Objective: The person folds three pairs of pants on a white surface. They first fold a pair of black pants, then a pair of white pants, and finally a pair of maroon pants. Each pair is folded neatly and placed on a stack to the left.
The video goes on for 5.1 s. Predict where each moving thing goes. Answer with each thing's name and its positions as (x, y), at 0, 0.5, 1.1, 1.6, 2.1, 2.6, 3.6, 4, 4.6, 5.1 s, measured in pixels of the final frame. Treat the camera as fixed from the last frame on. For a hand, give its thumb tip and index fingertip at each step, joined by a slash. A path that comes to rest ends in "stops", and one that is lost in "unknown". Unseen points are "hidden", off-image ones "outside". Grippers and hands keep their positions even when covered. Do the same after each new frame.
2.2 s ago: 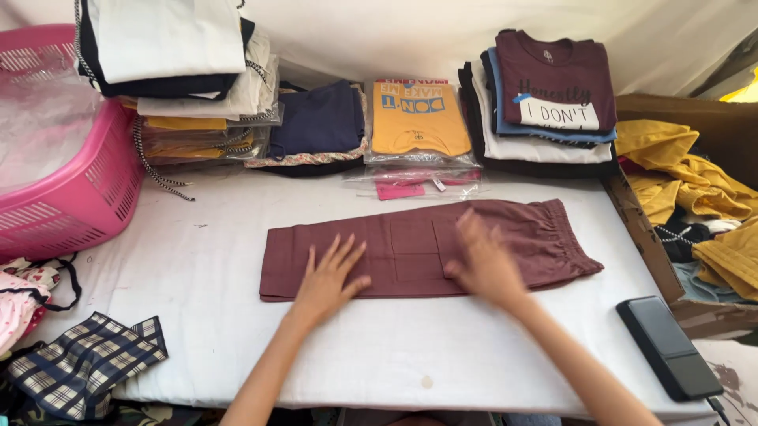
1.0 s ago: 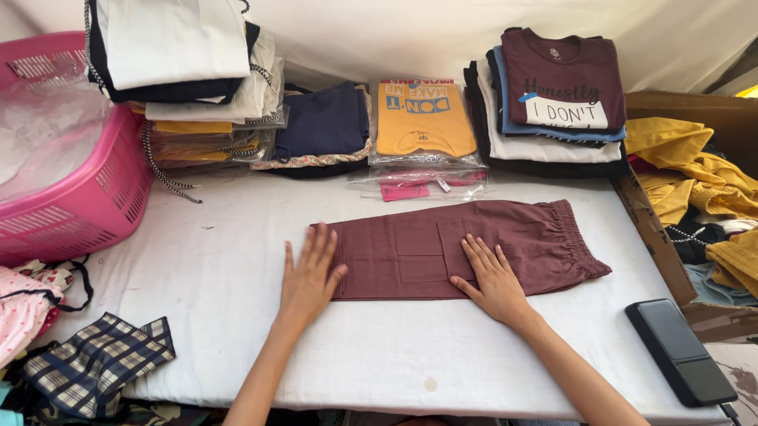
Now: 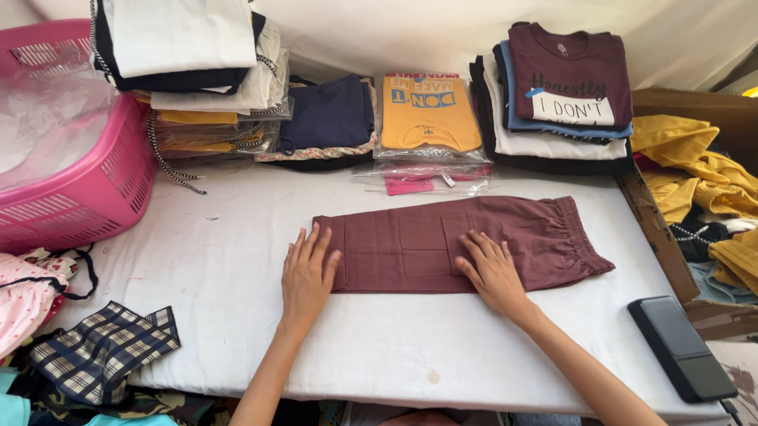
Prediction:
maroon pants: (452, 246) (453, 251) (448, 247) (475, 249) (489, 247) (492, 243) (491, 245) (515, 241) (525, 231) (524, 236)
left hand: (345, 258)/(333, 234) (314, 283)/(321, 256) (316, 281)/(305, 264) (375, 269)/(350, 236) (393, 254)/(385, 231) (429, 268)/(414, 228) (401, 243)/(375, 222) (493, 223)/(472, 189) (505, 241)/(479, 207) (503, 240)/(487, 218)
right hand: (452, 263)/(460, 234) (303, 226)/(302, 207) (302, 248)/(291, 225) (354, 226)/(355, 216) (401, 220)/(400, 217) (453, 230)/(460, 209) (428, 238)/(445, 204) (501, 208)/(493, 197) (562, 230)/(559, 211) (547, 222)/(555, 206)

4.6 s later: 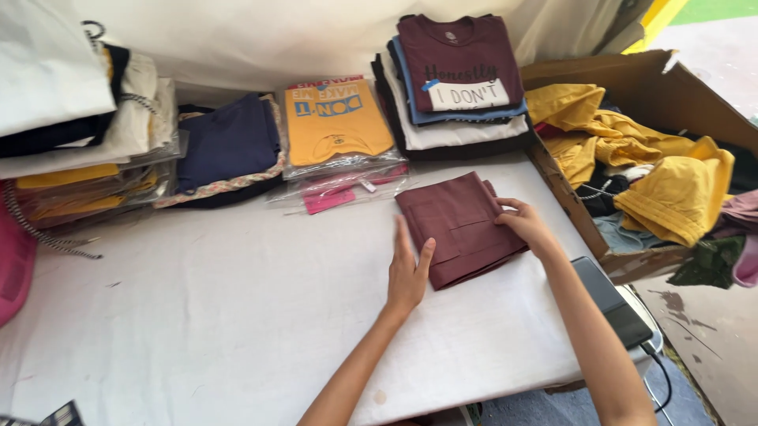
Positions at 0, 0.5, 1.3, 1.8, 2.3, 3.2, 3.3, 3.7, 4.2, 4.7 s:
maroon pants: (461, 230) (463, 234) (371, 260) (365, 259) (368, 270) (371, 266) (371, 266) (371, 266) (377, 264) (387, 265)
left hand: (440, 248)/(410, 215) (442, 242)/(424, 221) (325, 245)/(307, 224) (375, 279)/(352, 238) (341, 260)/(324, 240) (378, 271)/(361, 241) (389, 282)/(370, 244) (414, 319)/(396, 269) (343, 255)/(303, 243) (365, 259)/(344, 228)
right hand: (498, 219)/(493, 201) (482, 215)/(488, 197) (392, 223)/(409, 193) (364, 261)/(380, 220) (386, 247)/(406, 213) (388, 247)/(396, 211) (387, 258)/(392, 223) (400, 265)/(413, 226) (414, 244)/(430, 220) (409, 248)/(424, 220)

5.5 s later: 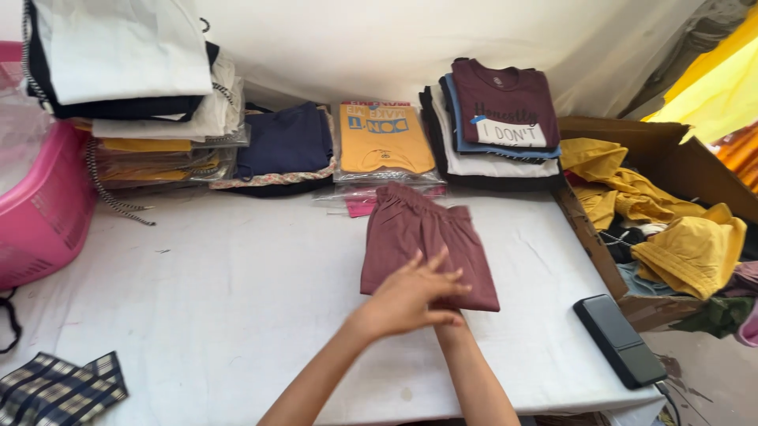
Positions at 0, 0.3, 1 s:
maroon pants: (426, 246) (418, 237) (379, 257)
left hand: (448, 314)/(457, 269) (368, 222)/(377, 214) (340, 248)/(341, 243)
right hand: (451, 236)/(419, 234) (439, 236)/(403, 236) (444, 225)/(402, 232)

